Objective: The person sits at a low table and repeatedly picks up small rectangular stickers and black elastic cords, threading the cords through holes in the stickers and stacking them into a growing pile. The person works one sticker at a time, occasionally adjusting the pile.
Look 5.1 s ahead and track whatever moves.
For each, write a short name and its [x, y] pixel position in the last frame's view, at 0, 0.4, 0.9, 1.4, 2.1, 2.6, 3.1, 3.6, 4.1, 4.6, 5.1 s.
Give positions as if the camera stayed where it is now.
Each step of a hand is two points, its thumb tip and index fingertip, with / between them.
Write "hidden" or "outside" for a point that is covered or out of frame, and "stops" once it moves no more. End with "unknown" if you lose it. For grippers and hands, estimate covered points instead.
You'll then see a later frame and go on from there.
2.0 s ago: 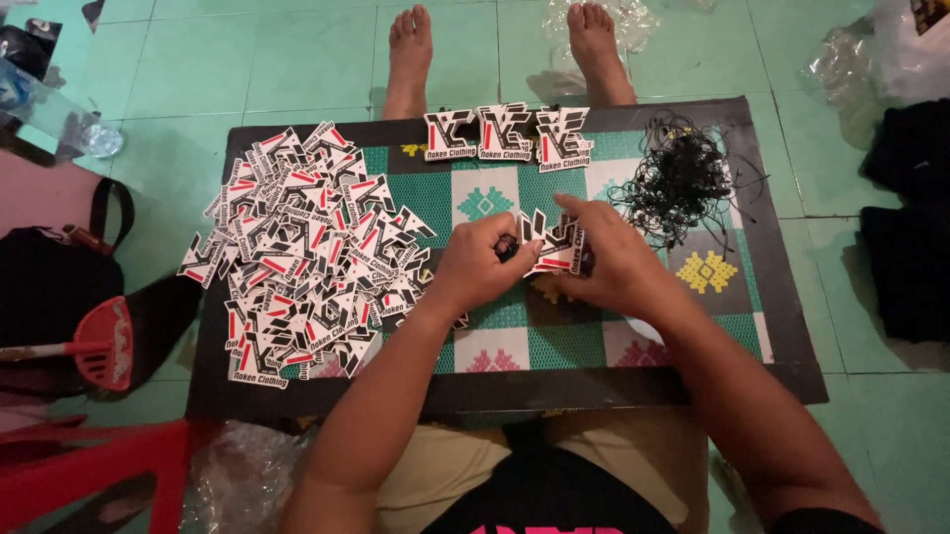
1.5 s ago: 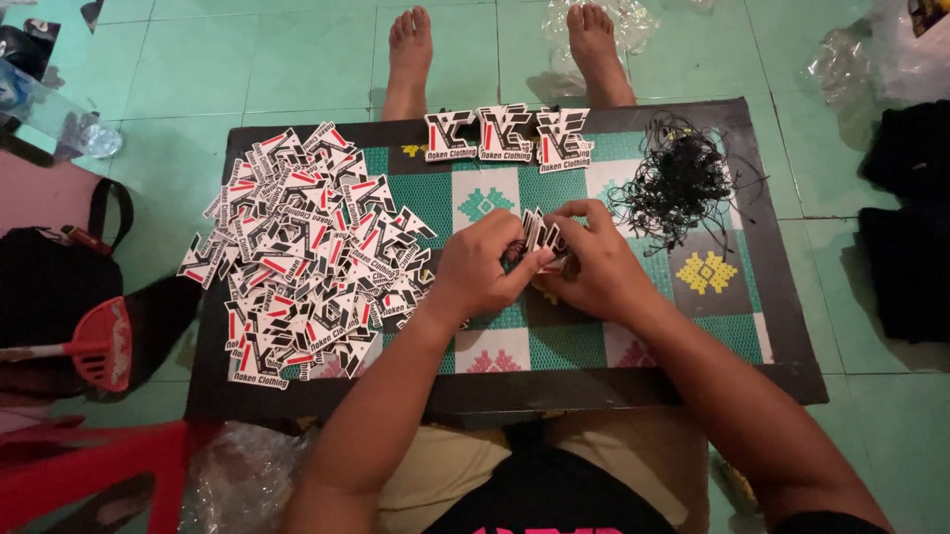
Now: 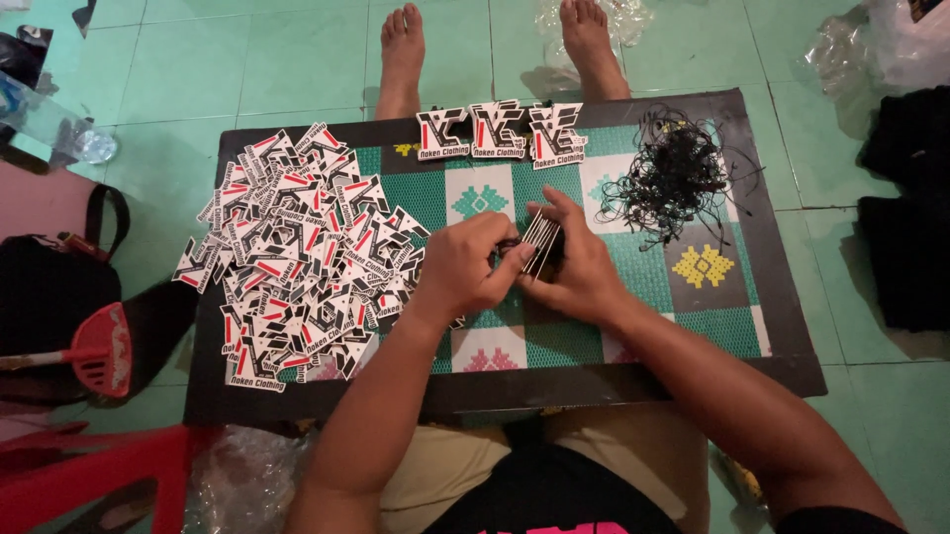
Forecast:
left hand: [529, 248]/[507, 251] [531, 255]/[513, 249] [527, 268]/[510, 254] [540, 272]/[518, 241] [518, 246]/[513, 243] [511, 248]/[508, 245] [505, 244]/[497, 244] [515, 243]/[501, 252] [544, 267]/[511, 251] [545, 276]/[518, 247] [526, 241]/[514, 244]
right hand: [516, 278]/[545, 189] [515, 267]/[544, 186] [513, 270]/[536, 196] [511, 273]/[533, 207] [512, 272]/[523, 216] [511, 279]/[521, 222] [508, 279]/[520, 222] [512, 279]/[521, 225] [513, 277]/[531, 204] [514, 278]/[515, 223] [509, 276]/[514, 226]

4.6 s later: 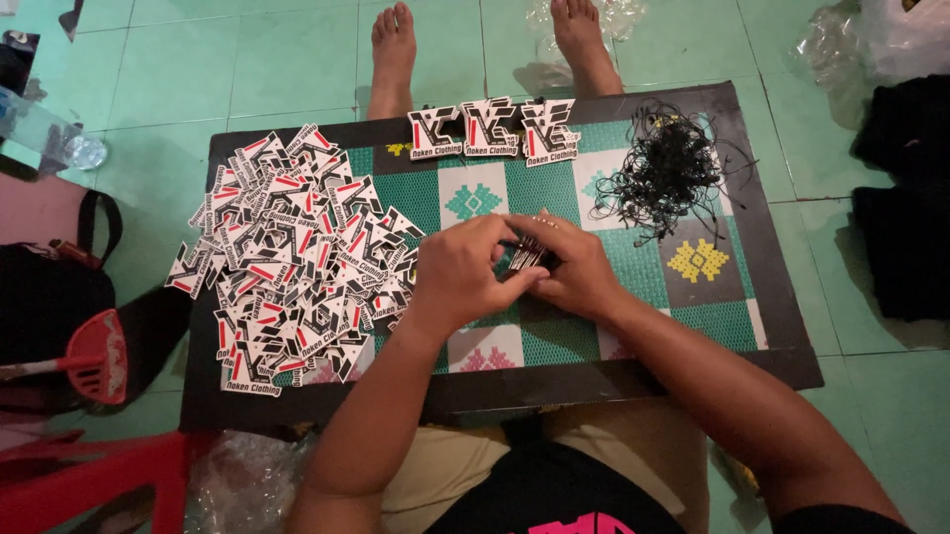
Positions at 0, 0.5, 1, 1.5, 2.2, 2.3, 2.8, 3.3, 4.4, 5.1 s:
bunch of logo stickers threaded with black cords: [527, 254] [530, 253] [529, 252] [538, 252] [528, 246] [528, 245] [576, 199] [608, 109] [604, 130] [601, 123]
left hand: [539, 274]/[511, 246] [519, 240]/[507, 243] [521, 227]/[498, 242] [525, 263]/[523, 200] [445, 190]/[427, 159] [440, 184]/[423, 154] [468, 128]/[454, 110] [560, 41]/[569, 20] [579, 59]/[586, 57] [589, 56]/[578, 51]
right hand: [508, 277]/[508, 222] [503, 275]/[507, 225] [505, 271]/[507, 226] [506, 273]/[515, 226] [509, 271]/[506, 208] [514, 272]/[509, 208] [556, 221]/[561, 186] [579, 112]/[620, 103] [610, 164]/[613, 74] [620, 147]/[614, 76]

